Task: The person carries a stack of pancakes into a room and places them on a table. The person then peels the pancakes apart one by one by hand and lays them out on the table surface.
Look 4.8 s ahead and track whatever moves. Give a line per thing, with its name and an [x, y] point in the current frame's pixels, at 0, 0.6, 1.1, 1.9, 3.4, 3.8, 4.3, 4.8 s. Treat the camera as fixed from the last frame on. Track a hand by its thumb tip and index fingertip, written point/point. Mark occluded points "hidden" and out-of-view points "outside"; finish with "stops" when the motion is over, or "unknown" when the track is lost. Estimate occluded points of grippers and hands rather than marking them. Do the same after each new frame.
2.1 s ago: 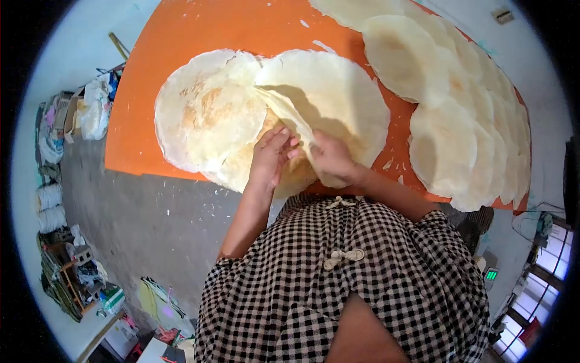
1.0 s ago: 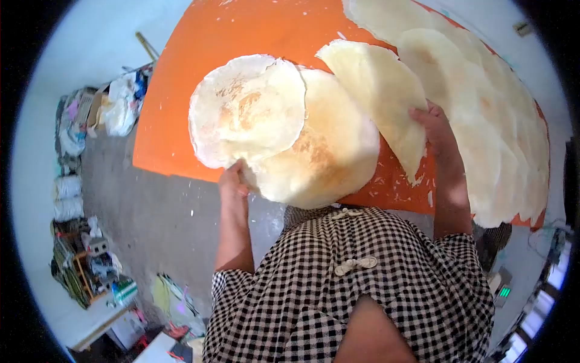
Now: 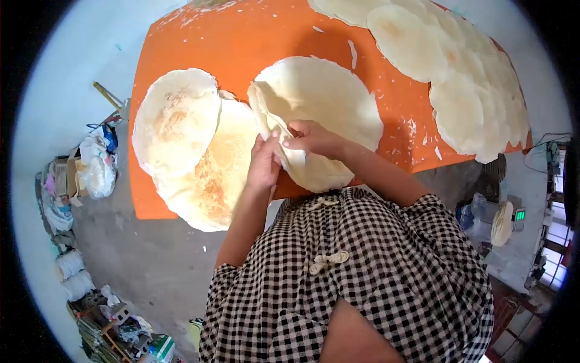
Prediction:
pale pancake with brown speckles: [176, 122] [176, 122] [176, 122] [176, 122] [176, 122] [176, 122] [167, 140] [188, 93]
plain cream-yellow pancake: [319, 113] [323, 101] [408, 55] [401, 27] hidden hidden hidden hidden
thin whitish pancake: hidden [286, 141] [278, 119] [263, 127] [375, 56] [361, 73] [320, 76] [320, 76]
left hand: [275, 132]/[279, 126] [262, 135]/[270, 131] [228, 152]/[233, 148] [215, 161]/[220, 157] [222, 199]/[231, 196] [179, 181]/[183, 180] [174, 178]/[182, 181] [171, 112]/[175, 106]
right hand: [286, 145]/[283, 139] [308, 86]/[309, 86] [458, 57]/[453, 54] [457, 33]/[451, 29] [436, 59]/[433, 60] [406, 89]/[415, 81] [382, 115]/[383, 107] [361, 124]/[360, 119]

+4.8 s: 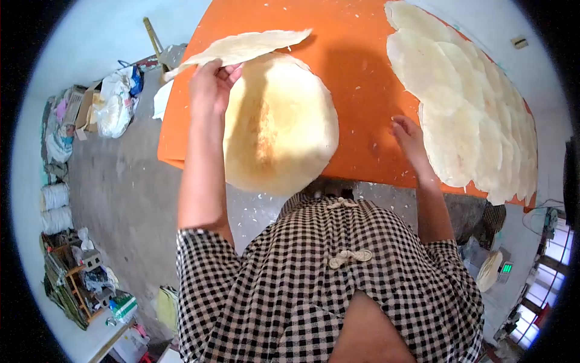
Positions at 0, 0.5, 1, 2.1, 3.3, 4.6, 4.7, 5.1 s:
pale pancake with brown speckles: [240, 47] [353, 73] [355, 11] [338, 58] [388, 71] hidden hidden hidden
pancake with golden-brown center: [276, 125] [276, 125] [276, 125] [298, 118] [305, 44] [362, 88] [381, 93] [381, 101]
left hand: [218, 60]/[224, 55] [314, 125]/[317, 122] [281, 138]/[280, 142] [272, 129]/[278, 125] [267, 18]/[271, 18] [246, 147]/[242, 148] [239, 148]/[232, 153] [224, 112]/[227, 110]
right hand: [394, 125]/[393, 121] [347, 138]/[343, 123] [427, 24]/[414, 15] [342, 101]/[334, 87] [416, 95]/[416, 88] [407, 105]/[404, 96] [429, 112]/[424, 105] [431, 122]/[427, 117]

